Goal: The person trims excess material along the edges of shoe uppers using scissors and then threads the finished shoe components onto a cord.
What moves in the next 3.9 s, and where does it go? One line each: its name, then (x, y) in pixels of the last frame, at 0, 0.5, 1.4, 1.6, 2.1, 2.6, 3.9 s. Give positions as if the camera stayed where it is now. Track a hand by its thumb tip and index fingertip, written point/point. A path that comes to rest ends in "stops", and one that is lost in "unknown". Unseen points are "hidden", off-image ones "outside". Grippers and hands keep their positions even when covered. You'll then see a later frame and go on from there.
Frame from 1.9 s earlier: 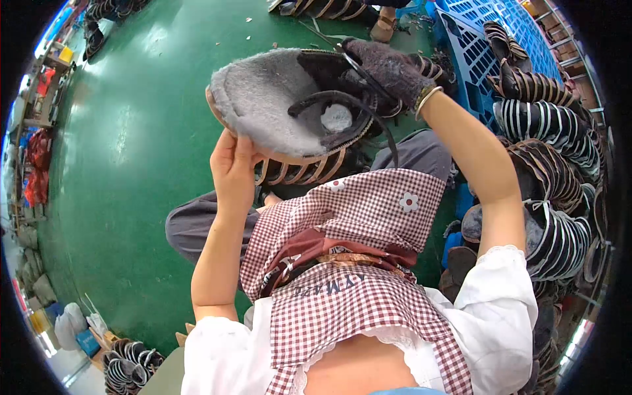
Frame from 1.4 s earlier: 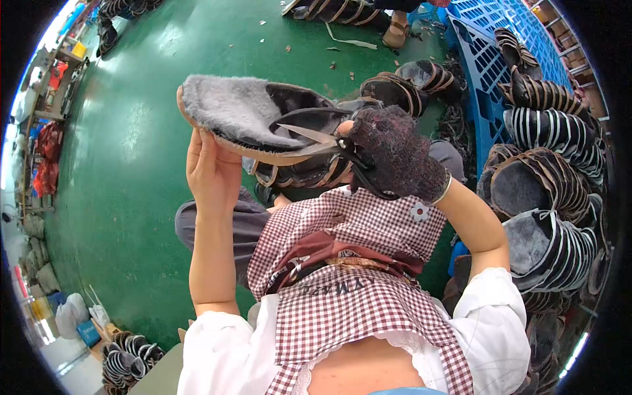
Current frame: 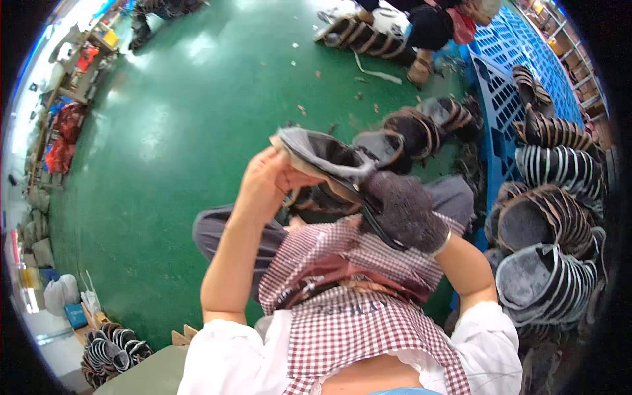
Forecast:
black-handled scissors: (359, 191) (356, 187) (374, 148) (376, 131) (367, 123) (375, 114) (386, 140)
fur-lined black shoe upper: (324, 163) (314, 158) (320, 152) (342, 151) (329, 136) (292, 125) (269, 165)
fur-lined black shoe upper: (379, 148) (379, 148) (379, 148) (379, 148) (379, 148) (360, 124) (376, 168)
dark strip of lining: hidden hidden (334, 97) (329, 85) (238, 125) hidden (312, 128)
left hand: (284, 149)/(305, 145) (305, 170)/(317, 173) (333, 202)/(336, 196) (305, 196)/(307, 198) (248, 108)/(247, 100) (263, 143)/(260, 140) (340, 225)/(352, 209)
right hand: (364, 212)/(363, 184) (355, 225)/(361, 184) (356, 179)/(361, 153) (359, 158)/(365, 143) (351, 148)/(361, 127) (375, 120)/(378, 115) (391, 156)/(392, 131)

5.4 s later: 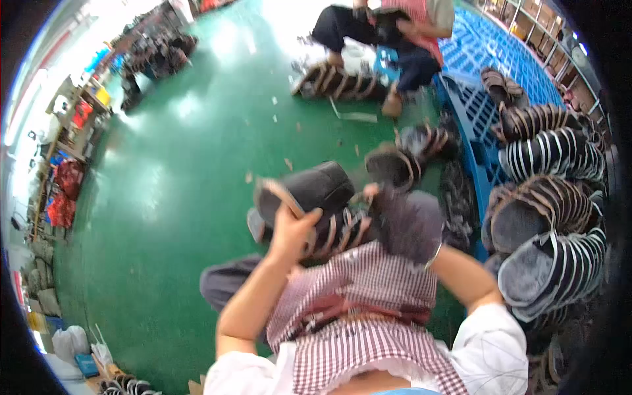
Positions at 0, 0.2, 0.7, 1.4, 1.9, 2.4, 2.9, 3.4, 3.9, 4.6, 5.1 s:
black-handled scissors: (371, 205) (379, 187) (430, 185) (438, 170) (433, 180) (388, 183) (358, 222) (348, 222) (349, 232) (354, 235) (361, 259)
fur-lined black shoe upper: (304, 196) (348, 208) (394, 232) (384, 231) (356, 209) (316, 171) (309, 200) (311, 206) (320, 215) (318, 216) (330, 233)
left hand: (316, 210)/(311, 194) (352, 183)/(351, 177) (392, 201)/(392, 196) (348, 206)/(345, 217) (317, 205)/(336, 199) (298, 202)/(300, 184) (279, 224)/(289, 206) (313, 227)/(322, 223) (282, 197)/(296, 193) (318, 226)/(325, 223) (297, 233)/(313, 238)
right hand: (367, 220)/(369, 192) (382, 203)/(383, 173) (433, 195)/(431, 178) (437, 187)/(428, 174) (416, 201)/(414, 182) (382, 200)/(375, 193) (372, 243)/(366, 214) (350, 245)/(353, 214) (352, 251)/(353, 222) (355, 261)/(361, 235) (372, 269)/(371, 254)

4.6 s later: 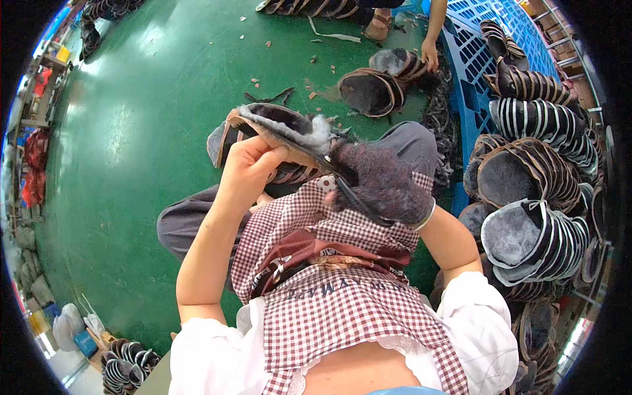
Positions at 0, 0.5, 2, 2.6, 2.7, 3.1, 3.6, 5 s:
black-handled scissors: (330, 163) (338, 194) (336, 172) (357, 114) (342, 110) (285, 114) (269, 92) (345, 65)
fur-lined black shoe upper: (284, 138) (298, 159) (296, 140) (264, 162) (248, 168) (262, 196) (263, 156) (215, 144)
fur-lined black shoe upper: (367, 93) (367, 93) (367, 93) (367, 93) (367, 93) (367, 93) (367, 93) (324, 75)
left hand: (282, 150)/(293, 147) (259, 159)/(278, 165) (283, 178)/(291, 174) (220, 172)/(235, 153) (196, 168)/(214, 147) (199, 162)/(218, 162) (223, 120)/(229, 117) (326, 108)/(319, 91)
right hand: (331, 198)/(339, 163) (352, 208)/(351, 188) (350, 195)/(348, 160) (360, 141)/(361, 112) (356, 126)/(348, 94) (305, 98)/(283, 86) (283, 98)/(277, 79) (346, 65)/(347, 62)

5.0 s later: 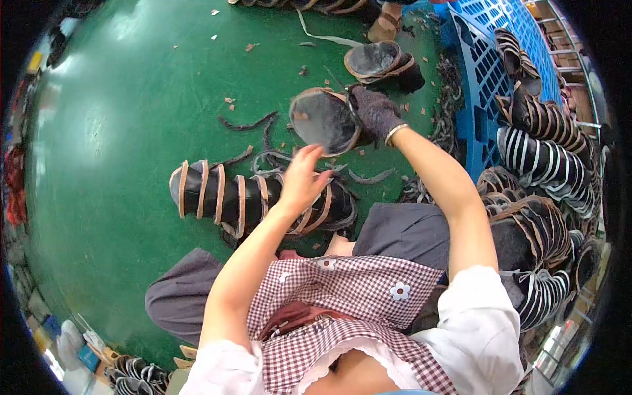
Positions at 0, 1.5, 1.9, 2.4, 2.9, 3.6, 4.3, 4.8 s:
black-handled scissors: (352, 102) (453, 295) (458, 260) (429, 269) (452, 267) (416, 297) (421, 334) (395, 363)
fur-lined black shoe upper: (324, 120) (410, 365) (404, 333) (393, 348) (381, 380) outside outside outside
left hand: (326, 173)/(317, 148) (394, 310)/(399, 311) (369, 267)/(366, 261) (300, 264)/(322, 259) (237, 290)/(267, 267) (223, 350)/(244, 326) (218, 358)/(243, 336) (218, 377)/(242, 376)
right hand: (354, 104)/(355, 97) (447, 302)/(462, 287) (439, 289)/(445, 263) (429, 287)/(430, 262) (422, 300)/(440, 267) (425, 301)/(439, 294) (432, 322)/(451, 340) (425, 339)/(428, 377)

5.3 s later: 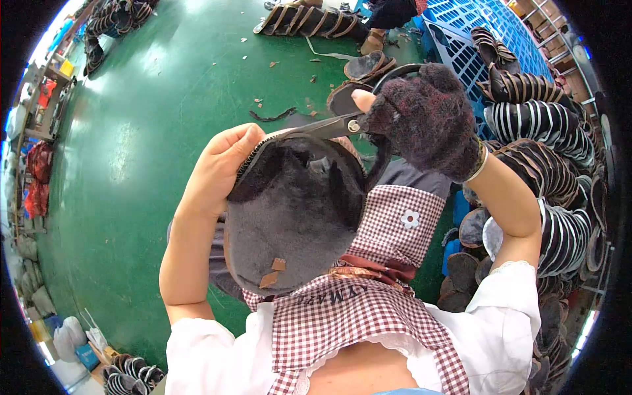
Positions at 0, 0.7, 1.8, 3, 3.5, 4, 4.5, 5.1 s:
black-handled scissors: (353, 125) (322, 143) (293, 102) (336, 142) (318, 162) (315, 166) (316, 169) (318, 175)
fur-lined black shoe upper: (294, 211) (283, 221) (290, 176) (247, 131) (261, 143) (272, 146) (276, 150) (266, 141)
left hand: (253, 124)/(264, 149) (289, 142)/(285, 162) (243, 101)/(255, 109) (200, 145)/(207, 118) (226, 159)/(237, 136) (226, 140)/(244, 134) (230, 137)/(251, 131) (281, 176)/(287, 167)
right hand: (380, 125)/(357, 101) (354, 121)/(313, 113) (321, 124)/(300, 99) (341, 163)/(339, 127) (335, 181)/(324, 147) (331, 187)/(320, 156) (325, 193)/(321, 158) (322, 201)/(326, 165)

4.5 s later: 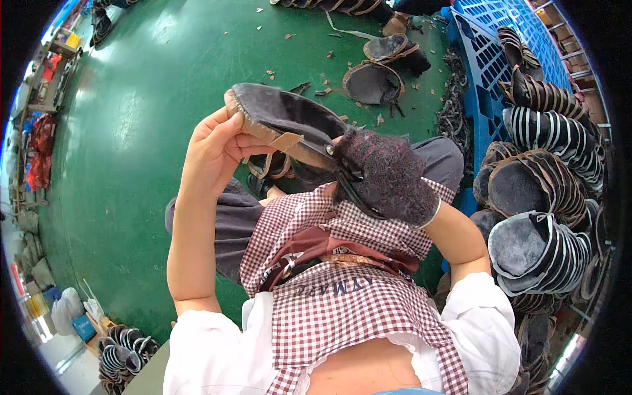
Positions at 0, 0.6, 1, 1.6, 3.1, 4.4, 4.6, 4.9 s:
black-handled scissors: (331, 154) (332, 162) (335, 182) (364, 159) (338, 66) (336, 51) (350, 58) (354, 89)
fur-lined black shoe upper: (286, 126) (276, 117) (306, 156) (285, 126) (309, 124) (212, 130) stops
fur-lined black shoe upper: (372, 84) (372, 84) (372, 84) (372, 84) (372, 84) (293, 73) (314, 99) (329, 139)
gray strip of lining: hidden hidden hidden hidden (341, 115) (207, 81) stops
left hand: (236, 113)/(261, 107) (291, 158)/(299, 149) (270, 149)/(285, 145) (253, 135)/(267, 128) (246, 137)/(253, 126) (335, 109)/(328, 83) (306, 128)/(309, 105) (308, 190)/(317, 167)
right hand: (338, 182)/(338, 143) (335, 191)/(342, 151) (351, 207)/(355, 173) (369, 198)/(374, 148) (332, 105)/(330, 64) (339, 66)/(342, 56) (349, 81)/(351, 54) (360, 112)/(362, 79)

